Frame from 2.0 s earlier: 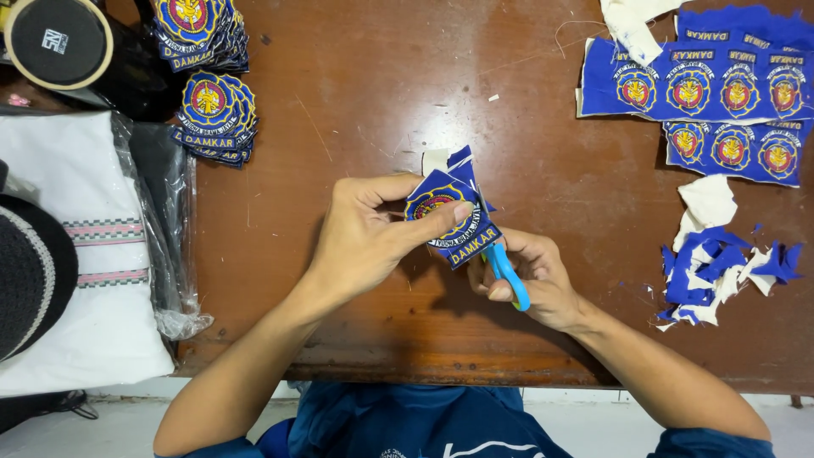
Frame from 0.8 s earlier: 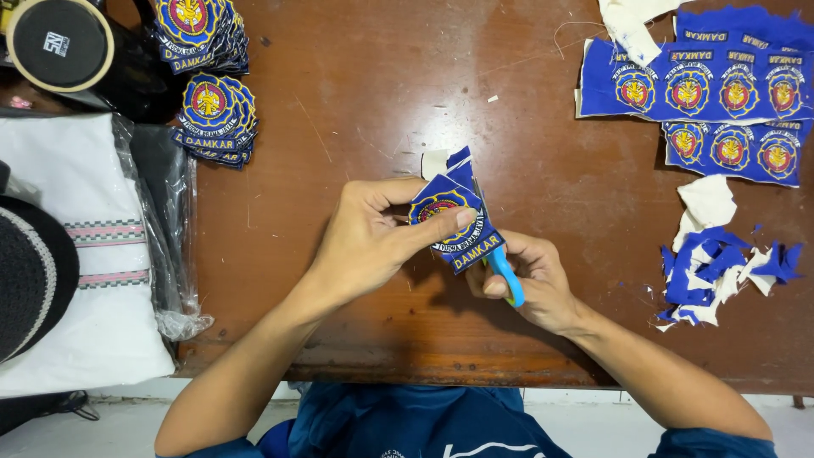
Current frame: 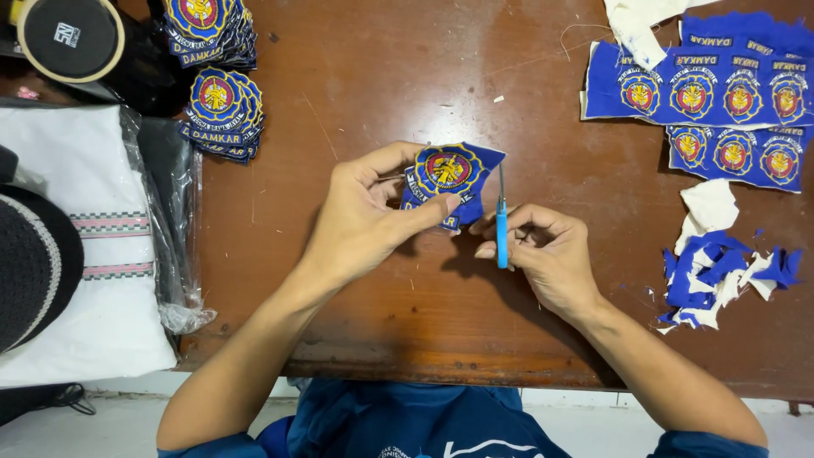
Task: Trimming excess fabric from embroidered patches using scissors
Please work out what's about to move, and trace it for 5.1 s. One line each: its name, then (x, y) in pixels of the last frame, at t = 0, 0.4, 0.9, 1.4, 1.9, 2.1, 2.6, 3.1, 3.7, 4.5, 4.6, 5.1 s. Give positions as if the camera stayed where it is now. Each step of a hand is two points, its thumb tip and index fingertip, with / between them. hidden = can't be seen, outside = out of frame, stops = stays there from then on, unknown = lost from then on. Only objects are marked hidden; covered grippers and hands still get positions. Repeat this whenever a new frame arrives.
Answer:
blue embroidered DAMKAR patch: (448, 181) (438, 158) (447, 163) (460, 169) (459, 172) (459, 174) (471, 185) (471, 189) (468, 189) (464, 202) stops
blue-handled scissors: (502, 221) (495, 230) (490, 244) (492, 245) (491, 247) (490, 249) (489, 254) (489, 255) (487, 256) (483, 261) stops
left hand: (456, 205)/(453, 165) (441, 183)/(438, 159) (451, 196)/(444, 169) (458, 201)/(448, 179) (455, 205)/(446, 177) (450, 206)/(438, 172) (444, 211)/(446, 181) (439, 211)/(445, 176) (436, 212)/(438, 176) (431, 221)/(431, 182) stops
right hand: (485, 244)/(498, 239) (483, 269)/(504, 261) (489, 292)/(493, 271) (487, 291)/(498, 271) (489, 294)/(497, 273) (489, 294)/(501, 277) (486, 298)/(504, 279) (488, 299)/(505, 281) (486, 300)/(503, 284) (482, 309)/(503, 286) stops

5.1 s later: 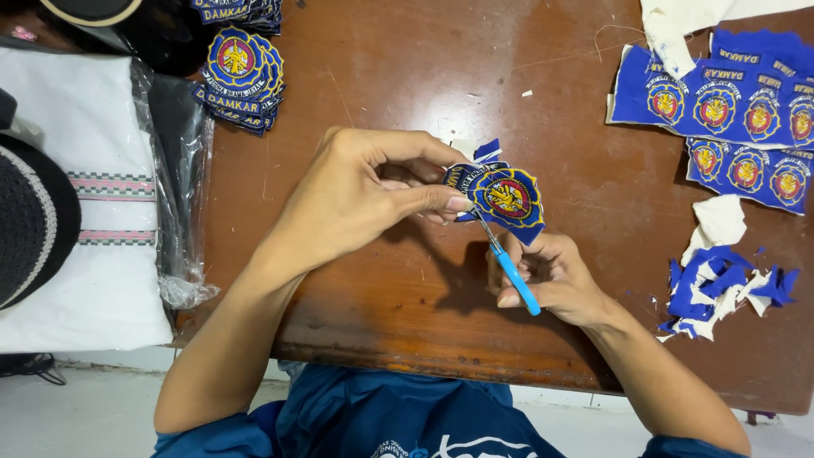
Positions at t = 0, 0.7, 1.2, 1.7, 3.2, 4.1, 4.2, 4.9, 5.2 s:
blue-handled scissors: (502, 257) (508, 264) (505, 264) (504, 265) (514, 261) (523, 260) stops
left hand: (465, 207)/(469, 167) (471, 218)/(480, 180) (465, 214)/(472, 178) (466, 212)/(467, 178) (484, 225)/(482, 184) (498, 224)/(479, 203) (500, 236)/(491, 207) (509, 224)/(503, 213) (510, 219)/(500, 215)
right hand: (499, 305)/(519, 284) (510, 314)/(518, 289) (503, 311)/(521, 288) (500, 308)/(526, 289) (520, 312)/(515, 277) (525, 310)/(486, 250) (523, 306)/(513, 273) (534, 307)/(496, 269) (529, 305)/(506, 276)

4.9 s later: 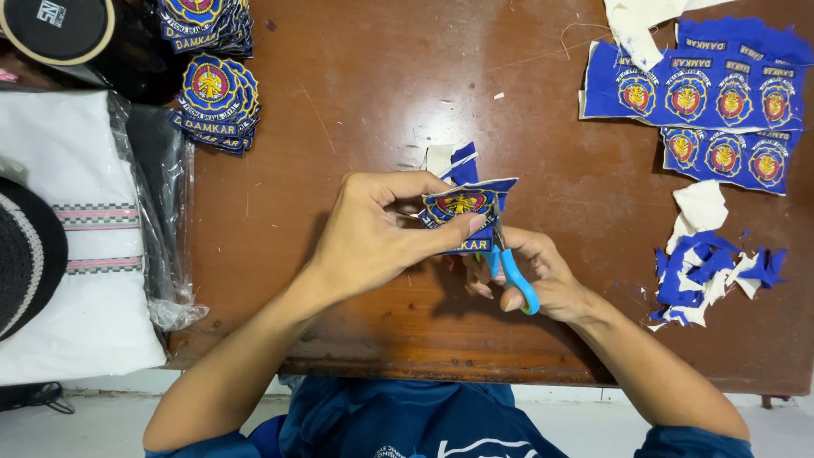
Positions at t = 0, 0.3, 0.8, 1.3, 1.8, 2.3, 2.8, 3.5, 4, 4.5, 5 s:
blue embroidered DAMKAR patch: (464, 215) (463, 212) (472, 214) (472, 214) (468, 214) (466, 215) (467, 214) (467, 218) (463, 218) (456, 223) (450, 225)
right hand: (509, 304)/(476, 270) (505, 303)/(485, 276) (506, 301)/(499, 281) (504, 299)/(500, 279) (516, 307)/(490, 287) (504, 300)/(499, 280) (501, 301)/(493, 276) (497, 298)/(487, 265) (495, 297)/(497, 272) (490, 306)/(511, 272) (488, 306)/(517, 274)

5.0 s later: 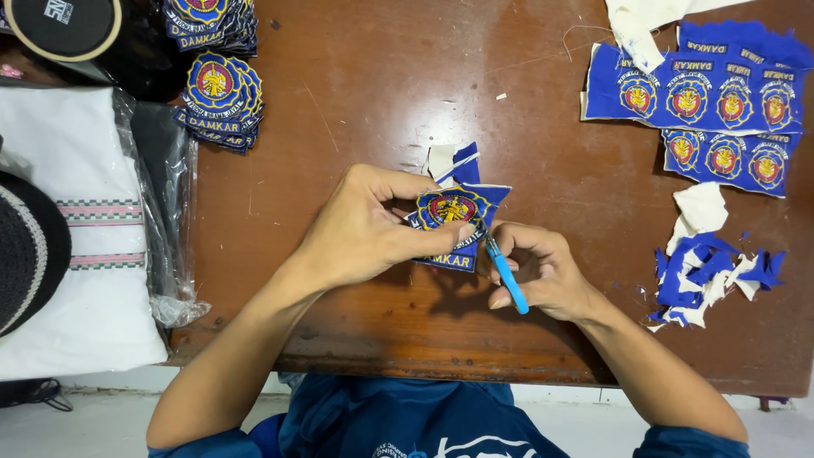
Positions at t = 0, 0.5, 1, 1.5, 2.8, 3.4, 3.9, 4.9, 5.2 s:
blue embroidered DAMKAR patch: (453, 224) (448, 225) (449, 229) (447, 230) (453, 228) (456, 233) (468, 235) (484, 235) (486, 234)
blue-handled scissors: (499, 261) (498, 262) (499, 264) (499, 264) (502, 265) (502, 266) (510, 262) (522, 273) (523, 272)
left hand: (469, 233)/(469, 225) (463, 233)/(460, 230) (464, 240)/(466, 234) (459, 243)/(468, 230) (467, 238)/(470, 232) (472, 245)/(474, 242) (468, 232)/(465, 218) (484, 219)/(484, 215) (485, 216)/(487, 209)
right hand: (489, 305)/(519, 273) (492, 306)/(516, 279) (499, 312)/(521, 280) (498, 311)/(518, 282) (526, 308)/(501, 289) (519, 312)/(495, 288) (517, 304)/(487, 280) (520, 302)/(467, 251) (515, 296)/(481, 260)

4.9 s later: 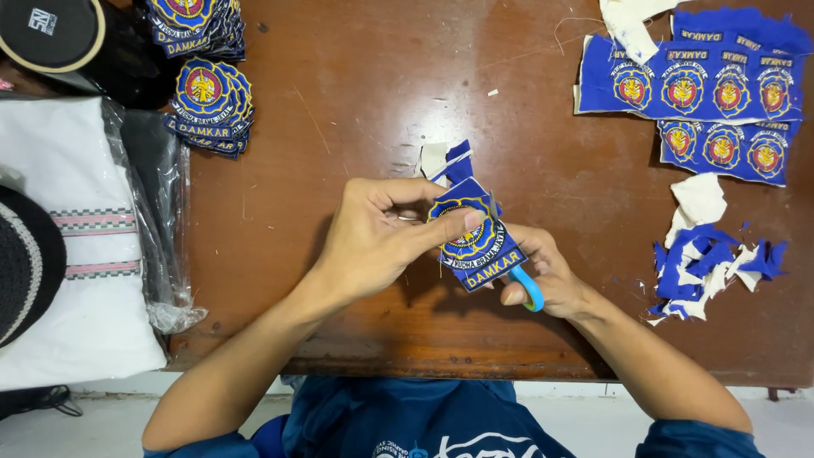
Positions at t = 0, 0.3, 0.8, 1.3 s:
right hand: (514, 301)/(461, 250) (509, 295)/(475, 258) (504, 291)/(474, 255) (494, 292)/(465, 243)

